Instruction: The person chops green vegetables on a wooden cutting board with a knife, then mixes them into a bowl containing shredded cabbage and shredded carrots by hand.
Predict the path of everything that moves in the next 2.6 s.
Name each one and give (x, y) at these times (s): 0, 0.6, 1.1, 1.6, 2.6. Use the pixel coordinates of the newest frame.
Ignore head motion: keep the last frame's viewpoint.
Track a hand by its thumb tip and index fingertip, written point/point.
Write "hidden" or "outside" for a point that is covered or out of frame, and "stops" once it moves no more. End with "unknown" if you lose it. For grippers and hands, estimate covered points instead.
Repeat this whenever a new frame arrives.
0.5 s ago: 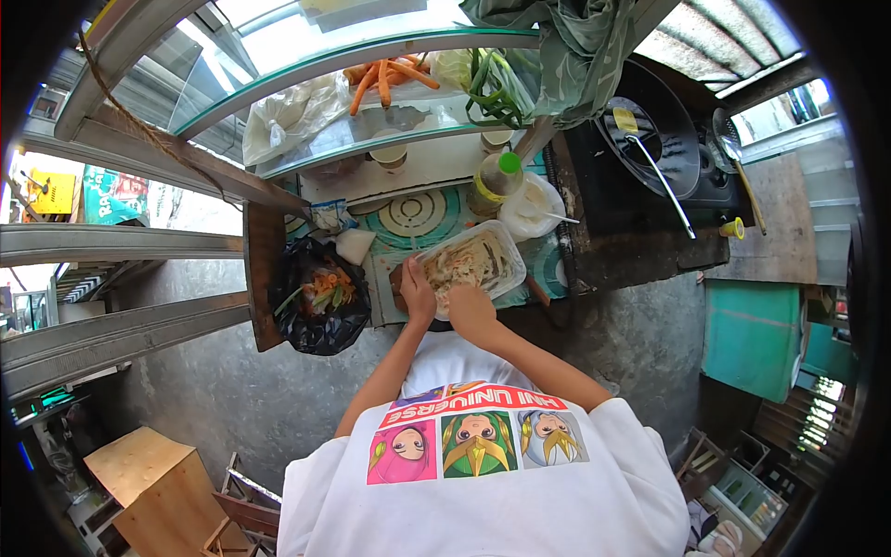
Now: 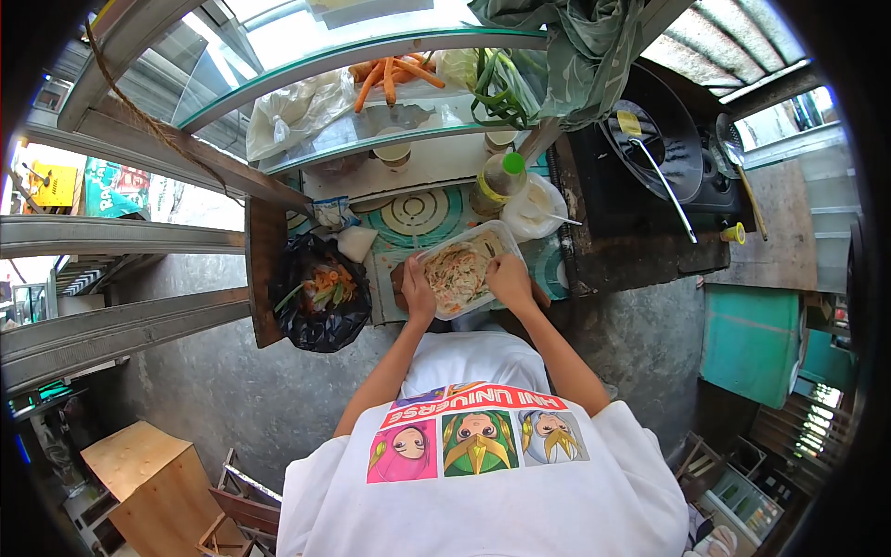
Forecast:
metal mixing spoon: (490, 252) (492, 257) (448, 267) hidden hidden
right hand: (491, 263)/(491, 269) (489, 289)/(493, 289) (461, 271)/(467, 275) (493, 276)/(498, 274) (470, 300)/(477, 299)

